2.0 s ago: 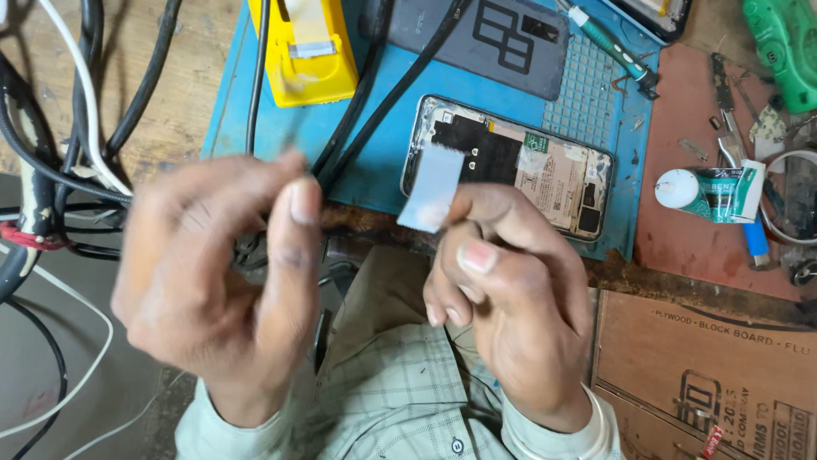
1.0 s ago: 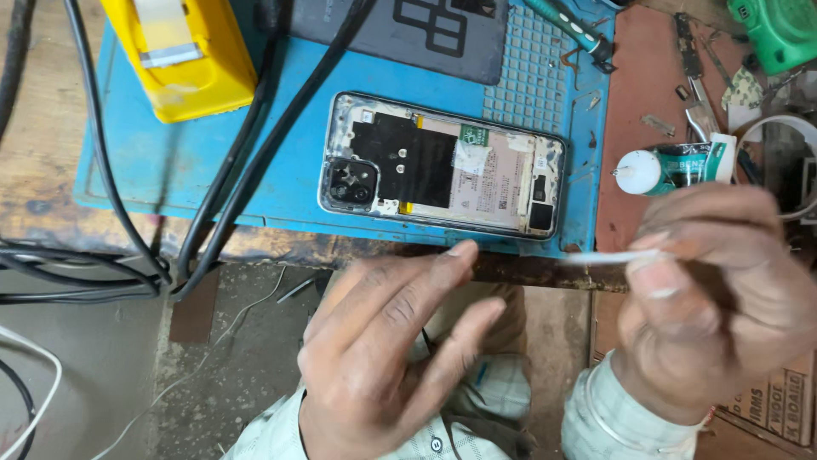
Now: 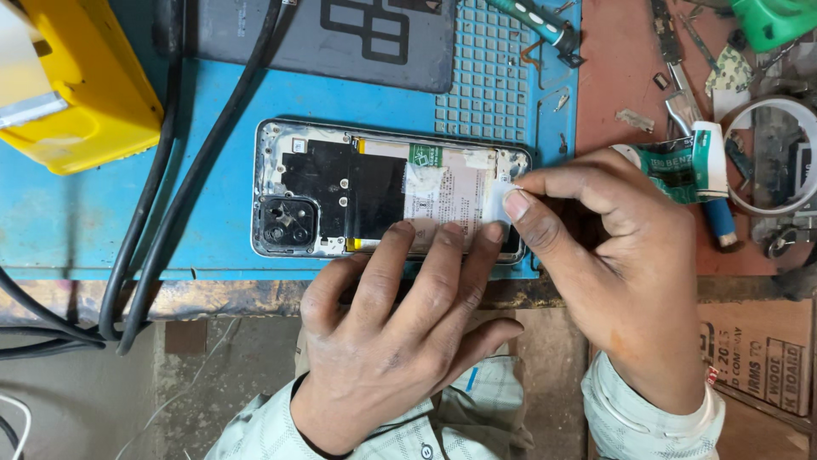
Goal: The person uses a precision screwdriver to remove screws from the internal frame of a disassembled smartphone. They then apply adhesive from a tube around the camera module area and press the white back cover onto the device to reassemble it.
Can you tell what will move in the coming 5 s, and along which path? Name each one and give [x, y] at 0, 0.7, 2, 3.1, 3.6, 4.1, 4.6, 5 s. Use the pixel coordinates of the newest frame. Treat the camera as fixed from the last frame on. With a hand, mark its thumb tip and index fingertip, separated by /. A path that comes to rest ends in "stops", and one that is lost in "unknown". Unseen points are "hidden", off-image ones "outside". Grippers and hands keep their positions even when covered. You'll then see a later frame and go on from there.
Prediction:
white and teal glue tube: [677, 165] [677, 165] [677, 165] [662, 336] [579, 354] [536, 413] [601, 269] [491, 250]
left hand: [512, 317]/[481, 234] [520, 311]/[478, 190] [508, 353]/[489, 250] outside/[519, 306] [505, 437]/[518, 346] outside/[466, 383] [260, 318]/[173, 234] [168, 274]/[172, 223]
right hand: [511, 207]/[519, 189] [508, 164]/[571, 111] [525, 172]/[561, 116] [686, 279]/[741, 223] [660, 314]/[611, 267] [528, 406]/[535, 322] [565, 286]/[599, 268] [463, 254]/[518, 217]

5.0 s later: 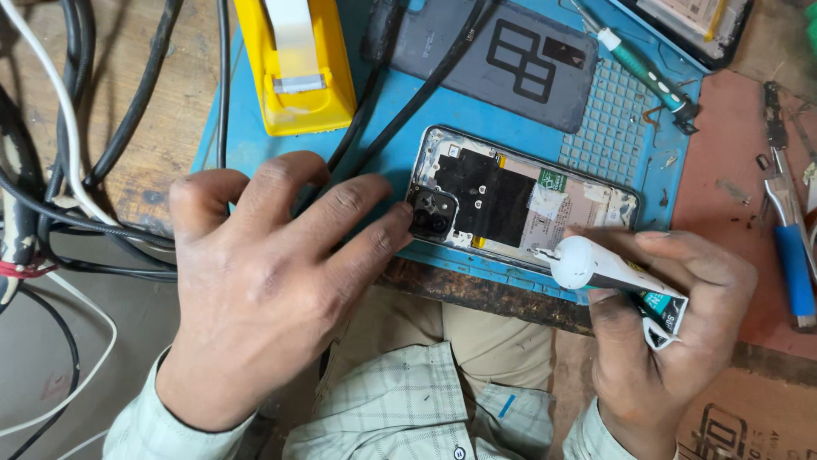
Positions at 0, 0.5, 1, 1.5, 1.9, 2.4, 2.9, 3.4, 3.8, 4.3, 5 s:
white and teal glue tube: [617, 280] [618, 282] [616, 281] [613, 279] [533, 404] [556, 416] [578, 413] [611, 388] [494, 150] [466, 148] [481, 118]
left hand: [386, 240]/[404, 202] [410, 238]/[403, 205] [402, 247]/[408, 215] [403, 248]/[400, 222] [510, 445]/[488, 359] [521, 438]/[532, 403] [549, 456]/[556, 375] [534, 449]/[511, 354] [516, 313]/[534, 248] [508, 289]/[525, 230] [505, 293]/[526, 231]
right hand: [602, 277]/[654, 256] [609, 277]/[657, 251] [608, 274]/[659, 251] [611, 282]/[654, 259] [566, 381]/[592, 341] [600, 401]/[561, 360] [663, 428]/[614, 360] [600, 389]/[634, 328] [547, 147]/[514, 114] [514, 131]/[477, 108] [537, 100]/[499, 87]

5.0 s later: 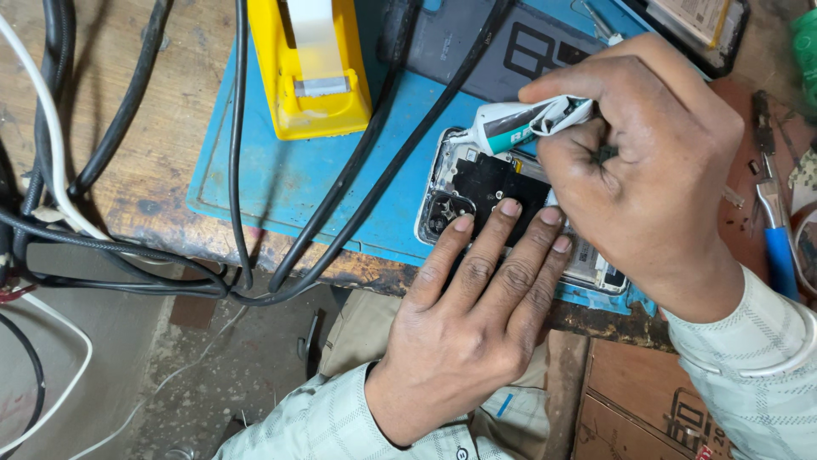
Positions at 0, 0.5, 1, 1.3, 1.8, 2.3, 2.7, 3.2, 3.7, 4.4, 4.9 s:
white and teal glue tube: [523, 124] [534, 112] [569, 126] [610, 144] [688, 186] [725, 210] [724, 239] [688, 306] [703, 292] [484, 224] [474, 234]
left hand: [533, 299]/[558, 239] [532, 297]/[559, 236] [535, 297]/[564, 236] [535, 295]/[566, 234] [547, 301]/[573, 238] [554, 321]/[574, 238] [544, 323]/[572, 238] [540, 325]/[568, 239] [498, 335]/[454, 277] [411, 280]/[376, 246] [399, 277]/[377, 245]
right hand: [578, 108]/[545, 92] [592, 101]/[563, 91] [629, 123]/[600, 105] [662, 140]/[636, 124] [745, 184]/[720, 170] [776, 212]/[755, 195] [766, 244]/[751, 223] [730, 317]/[723, 291] [715, 315]/[734, 263] [480, 242]/[513, 189] [471, 253]/[502, 208]

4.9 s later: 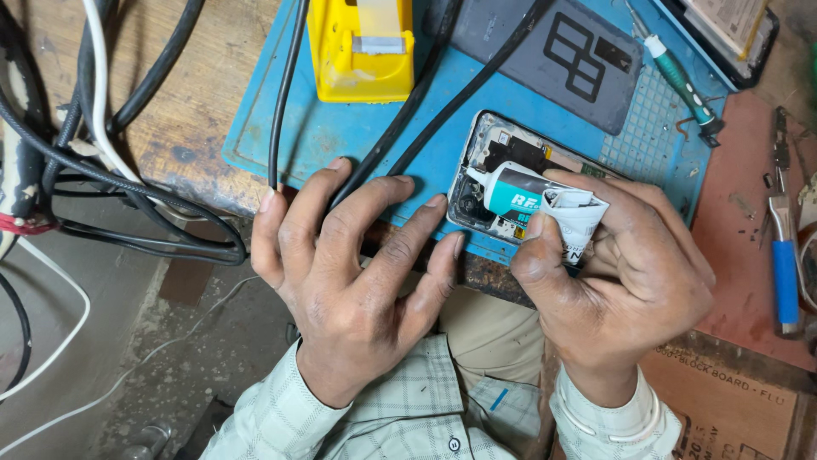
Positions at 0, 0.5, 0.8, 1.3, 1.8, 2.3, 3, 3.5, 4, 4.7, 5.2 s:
white and teal glue tube: [537, 201] [528, 218] [525, 224] [526, 242] [540, 256] [562, 265] [621, 287] [668, 303] [728, 326] [753, 324] [772, 310]
left hand: [453, 241]/[436, 207] [452, 239]/[436, 205] [451, 239]/[435, 205] [451, 241]/[437, 205] [453, 241]/[439, 207] [464, 255]/[491, 208] [473, 262]/[498, 212] [466, 262]/[497, 215] [461, 255]/[487, 209] stops
right hand: [534, 217]/[567, 178] [528, 228]/[560, 189] [528, 235]/[560, 193] [522, 250]/[558, 211] [535, 262]/[570, 223] [563, 274]/[588, 236] [626, 296]/[643, 258] [672, 308]/[690, 275] [741, 328]/[749, 302] [774, 329]/[765, 303] [787, 309]/[777, 290]

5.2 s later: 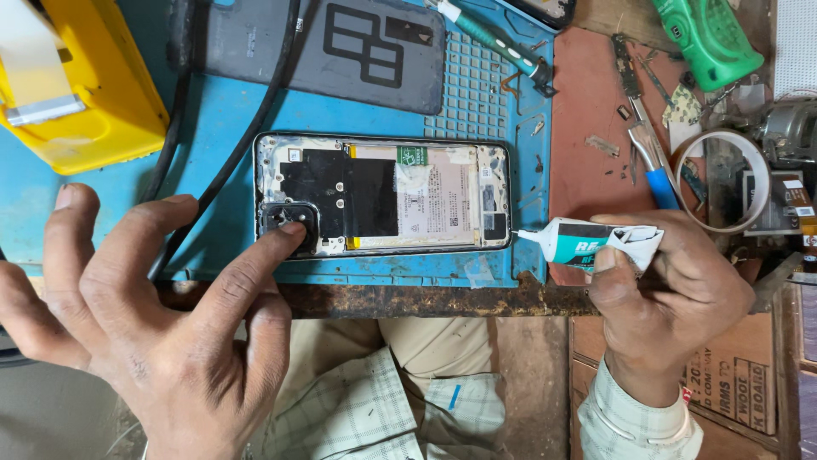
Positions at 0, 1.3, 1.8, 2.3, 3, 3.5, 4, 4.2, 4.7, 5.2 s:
white and teal glue tube: [595, 244] outside hidden hidden outside outside outside outside hidden hidden
white phone back cover: [311, 47] [311, 47] [311, 47] [311, 47] [474, 28] [443, 398] [356, 431] [405, 235] [394, 207] [383, 206]
left hand: [271, 285]/[282, 229] [267, 297]/[273, 240] [266, 296]/[273, 241] [267, 303]/[272, 247] [263, 310]/[271, 256] [138, 451]/[131, 360] outside/[198, 383] [273, 357]/[125, 269] [274, 284]/[204, 220] [272, 278]/[209, 222]
right hand: [601, 241]/[609, 217] outside unknown

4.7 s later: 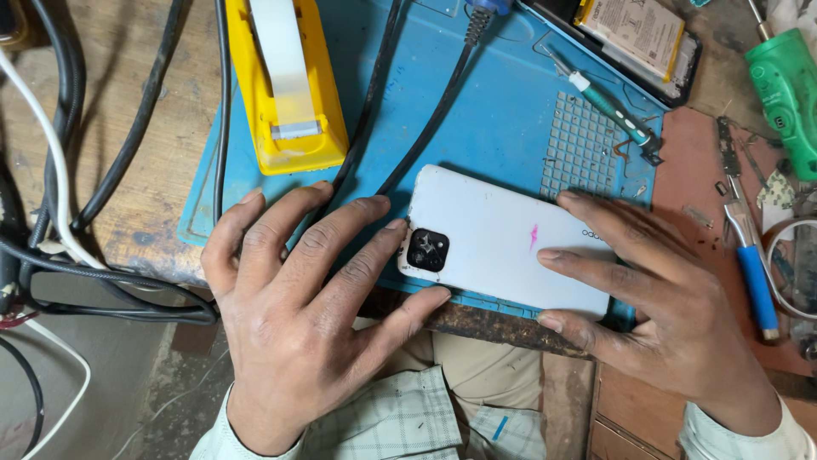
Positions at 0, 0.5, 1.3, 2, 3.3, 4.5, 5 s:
white phone back cover: [508, 243] [509, 243] [511, 243] [516, 309] [801, 285] [525, 204] [587, 324]
opened smartphone body: [506, 243] [506, 243] [510, 244] [516, 311] [749, 232] [503, 196] [544, 307]
left hand: [437, 296]/[394, 232] [435, 290]/[396, 234] [406, 273]/[401, 238] [498, 430]/[477, 337] [682, 298]/[692, 237] [564, 247]/[532, 193] [612, 364]/[626, 243]
right hand: [551, 330]/[547, 259] [554, 331]/[547, 257] [555, 333]/[548, 263] [545, 412]/[570, 356] outside [581, 356]/[565, 326] [634, 398]/[563, 397]

